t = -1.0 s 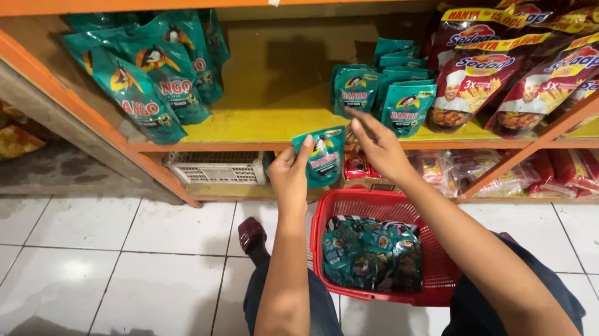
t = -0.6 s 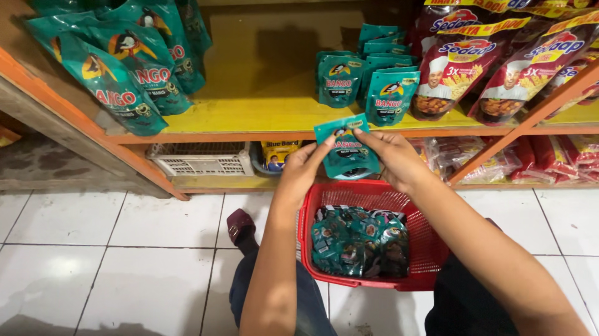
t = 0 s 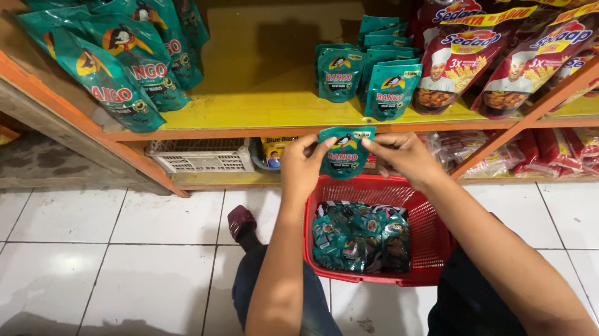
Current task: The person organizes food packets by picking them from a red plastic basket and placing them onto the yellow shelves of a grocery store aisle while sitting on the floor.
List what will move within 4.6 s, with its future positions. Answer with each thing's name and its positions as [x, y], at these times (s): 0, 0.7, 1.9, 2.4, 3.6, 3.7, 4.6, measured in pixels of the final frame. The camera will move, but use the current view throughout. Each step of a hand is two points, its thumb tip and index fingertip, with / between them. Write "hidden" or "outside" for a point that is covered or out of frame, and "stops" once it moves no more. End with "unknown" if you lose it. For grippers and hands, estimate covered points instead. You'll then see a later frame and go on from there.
small teal Bango sauce pouch: [344, 152] [338, 91] [346, 87] [371, 113] stops
small teal Bango sauce pouch: hidden hidden hidden hidden [346, 250] [346, 248] [370, 216]
left hand: [332, 142]/[330, 140] [289, 120]/[304, 121] [301, 124]/[315, 126] [352, 189]/[349, 186] [342, 219]/[340, 211] [339, 216]/[340, 209] [337, 188]/[343, 195]
right hand: [366, 144]/[360, 150] [347, 104]/[372, 59] [348, 127]/[324, 105] [383, 200]/[378, 183] [357, 243]/[356, 244] [356, 245]/[355, 243] [384, 192]/[380, 197]

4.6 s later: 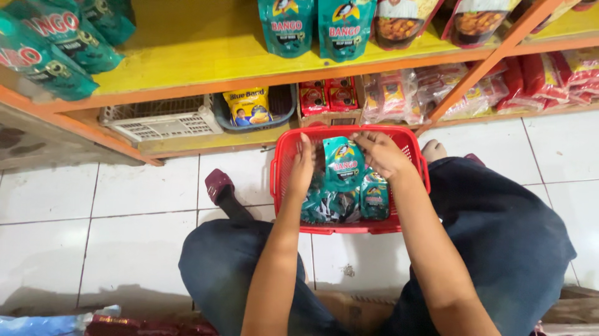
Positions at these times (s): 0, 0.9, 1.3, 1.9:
small teal Bango sauce pouch: [343, 163] [342, 146] [338, 145] [310, 139]
left hand: [305, 138]/[316, 145] [331, 128]/[336, 127] [336, 136]/[335, 126] [297, 129]/[304, 128]
right hand: [356, 137]/[352, 142] [347, 140]/[344, 140] [340, 136]/[337, 136] [337, 168]/[337, 164]

